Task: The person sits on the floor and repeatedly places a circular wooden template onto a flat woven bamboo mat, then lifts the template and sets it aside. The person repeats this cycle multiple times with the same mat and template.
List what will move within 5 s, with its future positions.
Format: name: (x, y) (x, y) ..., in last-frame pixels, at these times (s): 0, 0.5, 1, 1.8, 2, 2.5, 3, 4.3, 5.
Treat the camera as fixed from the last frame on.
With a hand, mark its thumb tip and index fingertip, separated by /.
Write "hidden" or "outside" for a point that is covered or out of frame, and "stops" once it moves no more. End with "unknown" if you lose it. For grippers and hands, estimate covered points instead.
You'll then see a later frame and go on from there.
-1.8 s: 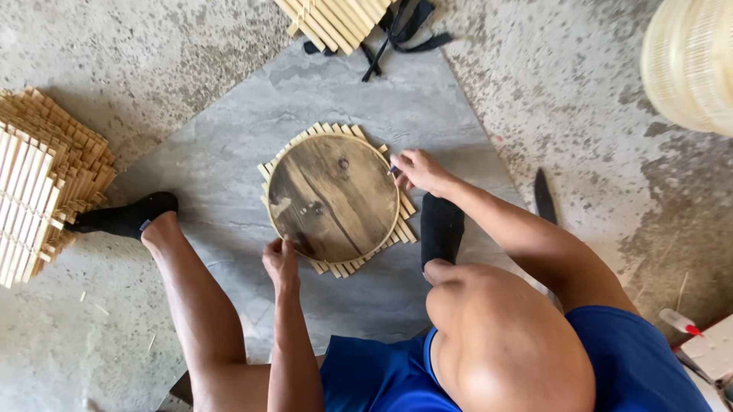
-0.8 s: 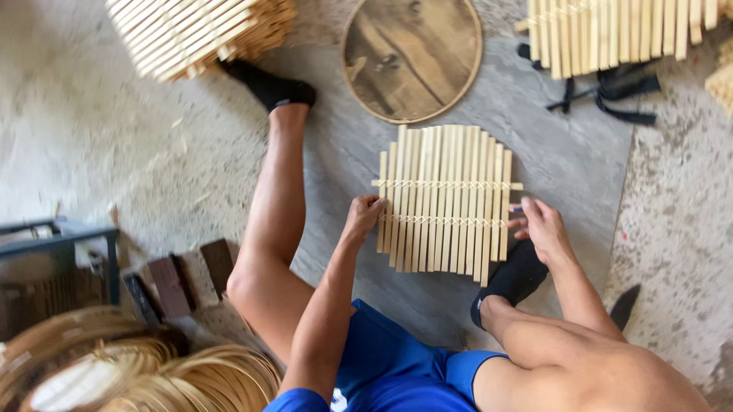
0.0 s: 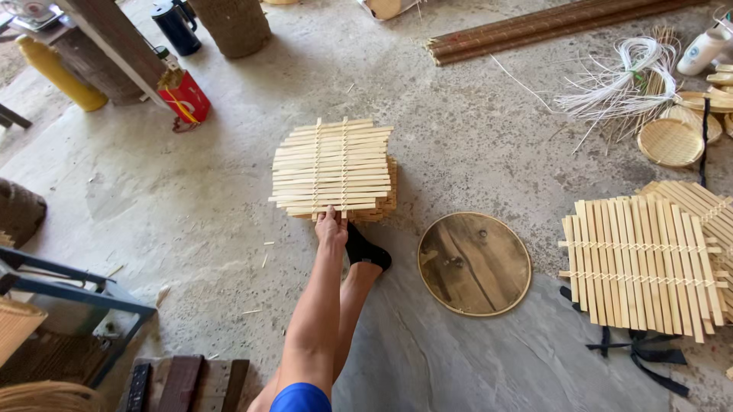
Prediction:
round wooden template: (474, 264) (474, 264) (474, 264) (474, 264) (474, 264) (474, 264) (474, 264) (495, 369) (496, 367)
woven bamboo slat mat: (332, 168) (343, 153) stops
woven bamboo slat mat: (641, 265) (641, 265) (641, 265) (680, 235) (645, 258) (490, 361) stops
small blue pen: hidden hidden outside outside outside (561, 406) outside outside outside
left hand: (328, 200)/(330, 198) (345, 204)/(355, 217) (570, 261)/(571, 261) (602, 248)/(601, 245) (551, 266)/(552, 265) (424, 366)/(425, 368) (442, 285)/(443, 294) (420, 363)/(420, 364) (415, 354)/(414, 353)
right hand: (549, 361)/(535, 363) (540, 397)/(527, 401) outside outside outside (573, 402)/(563, 405) (585, 408)/outside outside outside

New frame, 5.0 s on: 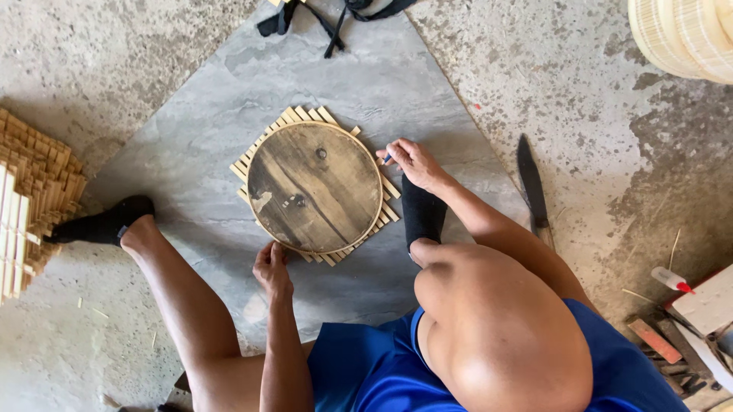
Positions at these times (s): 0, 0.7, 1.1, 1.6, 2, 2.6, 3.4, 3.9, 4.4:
round wooden template: (315, 188) (287, 193) (289, 192) (302, 188) (310, 186) (306, 183) (297, 197) (295, 196) (310, 185)
small blue pen: (387, 159) (398, 142) (399, 140) (401, 148) (395, 151) (388, 150) (287, 181) (213, 204) (381, 144)
left hand: (275, 243)/(276, 241) (269, 231)/(271, 228) (273, 229)/(275, 227) (279, 233)/(284, 230) (288, 234)/(290, 232) (272, 231)/(276, 232) (309, 201)/(289, 175) (305, 202)/(282, 178) (273, 238)/(272, 237)
right hand: (390, 148)/(387, 156) (398, 132)/(397, 141) (399, 129)/(398, 139) (406, 137)/(403, 143) (398, 139)/(394, 149) (389, 136)/(387, 149) (288, 180)/(288, 172) (209, 202)/(212, 196) (382, 138)/(382, 140)

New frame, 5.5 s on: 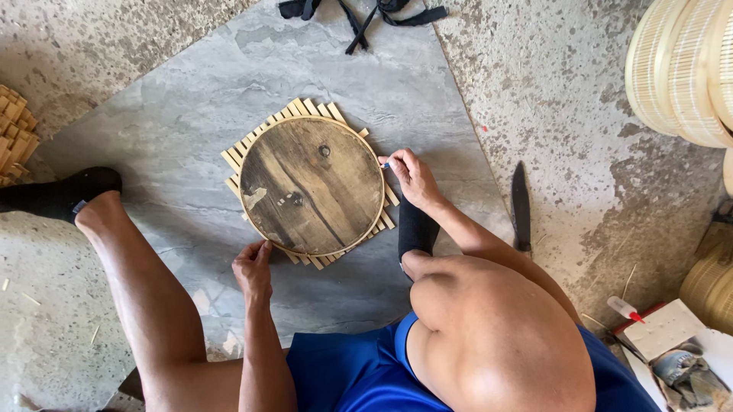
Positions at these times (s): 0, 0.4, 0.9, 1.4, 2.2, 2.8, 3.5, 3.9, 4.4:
small blue pen: (387, 166) (376, 160) (382, 160) (390, 152) (408, 148) (411, 153) (365, 130) (222, 191) hidden
left hand: (268, 243)/(266, 242) (265, 242)/(263, 239) (257, 230)/(257, 227) (261, 227)/(262, 223) (261, 237)/(267, 236) (261, 240)/(268, 239) (335, 196)/(299, 151) (318, 177)/(300, 145) (321, 175)/(303, 146)
right hand: (391, 159)/(390, 160) (384, 155)/(383, 156) (385, 156)/(389, 154) (394, 147)/(396, 147) (413, 141)/(411, 145) (414, 147)/(411, 153) (373, 127)/(372, 119) (221, 190)/(220, 185) (222, 175)/(228, 174)

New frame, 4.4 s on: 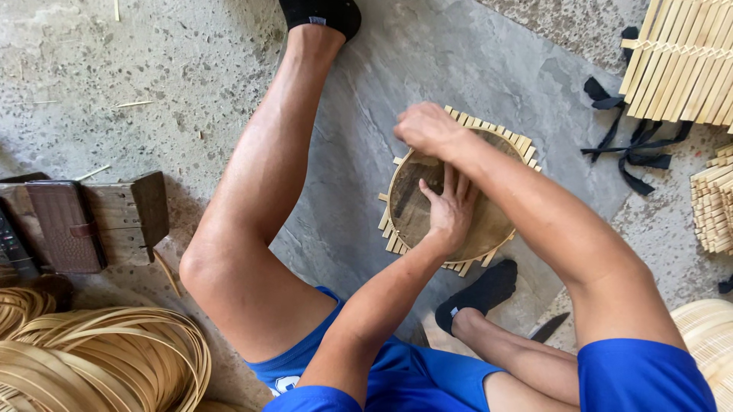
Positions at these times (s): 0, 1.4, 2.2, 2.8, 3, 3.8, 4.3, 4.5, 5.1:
small blue pen: hidden (531, 222) hidden hidden hidden hidden hidden (484, 270) (600, 219)
left hand: (464, 211)/(474, 181) (456, 250)/(479, 186) (457, 218)/(479, 180) (470, 205)/(484, 171) (472, 205)/(486, 169) (464, 207)/(481, 170) (449, 232)/(469, 178) (448, 217)/(473, 178) (448, 238)/(458, 180)
right hand: (407, 137)/(408, 139) (531, 224)/(533, 221) (462, 278)/(458, 271) (383, 217)/(385, 209) (382, 232)/(383, 226) (406, 263)/(406, 252) (481, 283)/(468, 271) (494, 282)/(485, 274) (609, 228)/(605, 221)

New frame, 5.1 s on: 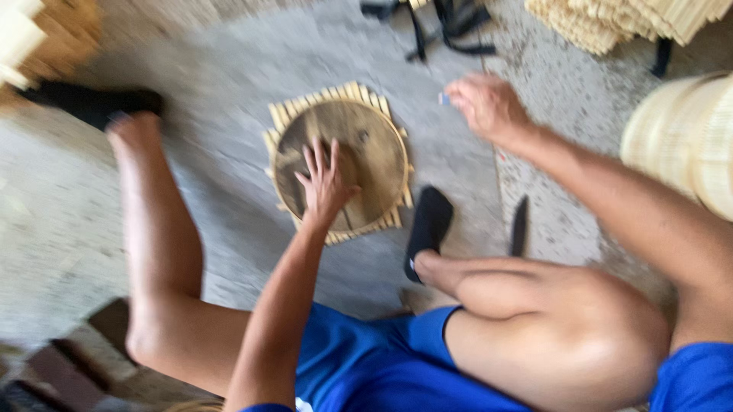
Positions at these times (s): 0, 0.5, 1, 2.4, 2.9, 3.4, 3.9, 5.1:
round wooden template: (340, 166) (374, 134) outside (249, 7) stops
woven bamboo slat mat: (338, 164) (338, 164) (338, 164) outside outside stops
woven bamboo slat mat: outside outside outside outside outside outside (359, 143) (368, 156)
small blue pen: (444, 100) (451, 132) (443, 133) (446, 151) (444, 150) (442, 159) (453, 142) (400, 170)
left hand: (361, 192)/(333, 141) (305, 151)/(306, 157) (247, 85)/(248, 87) outside/(2, 19) outside outside (304, 181)/(304, 190) (304, 166)/(305, 165)
right hand: (455, 102)/(452, 99) (459, 128)/(448, 134) (452, 131)/(443, 136) (451, 142)/(440, 147) (454, 147)/(443, 150) (452, 156)/(440, 159) (463, 139)/(453, 143) (405, 167)/(403, 158)

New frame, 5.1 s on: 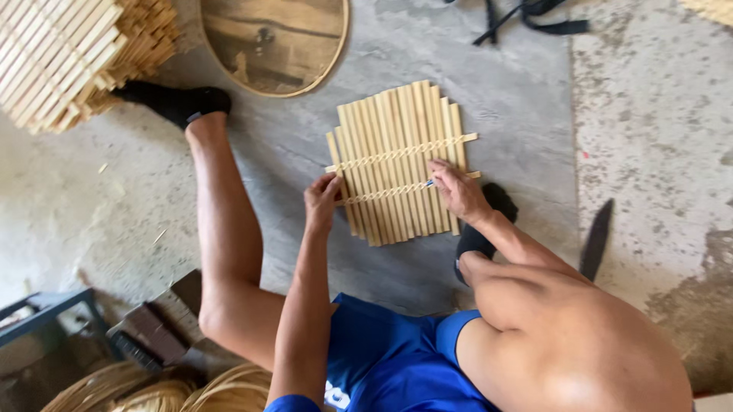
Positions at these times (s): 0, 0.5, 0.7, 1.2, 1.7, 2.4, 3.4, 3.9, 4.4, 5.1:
round wooden template: (273, 25) (273, 25) (273, 25) (273, 25) (273, 25) (273, 25) (273, 25) (264, 1) (362, 149) (398, 181)
small blue pen: (431, 182) (426, 185) (426, 185) (460, 157) (418, 173) (423, 164) (442, 175) (439, 179) (473, 159) (470, 185)
left hand: (338, 178)/(340, 176) (337, 175)/(335, 167) (337, 174)/(340, 167) (325, 180)/(323, 173) (340, 177)/(339, 173) (332, 176)/(334, 172) (276, 136)/(284, 131) (274, 67)/(271, 73) (316, 204)/(318, 199) (334, 223)/(336, 220)
right hand: (436, 178)/(434, 169) (430, 179)/(432, 179) (429, 179)/(429, 175) (464, 155)/(462, 155) (427, 163)/(425, 163) (431, 156)/(425, 159) (450, 165)/(443, 174) (445, 170)/(434, 175) (485, 156)/(472, 160) (481, 174)/(468, 180)

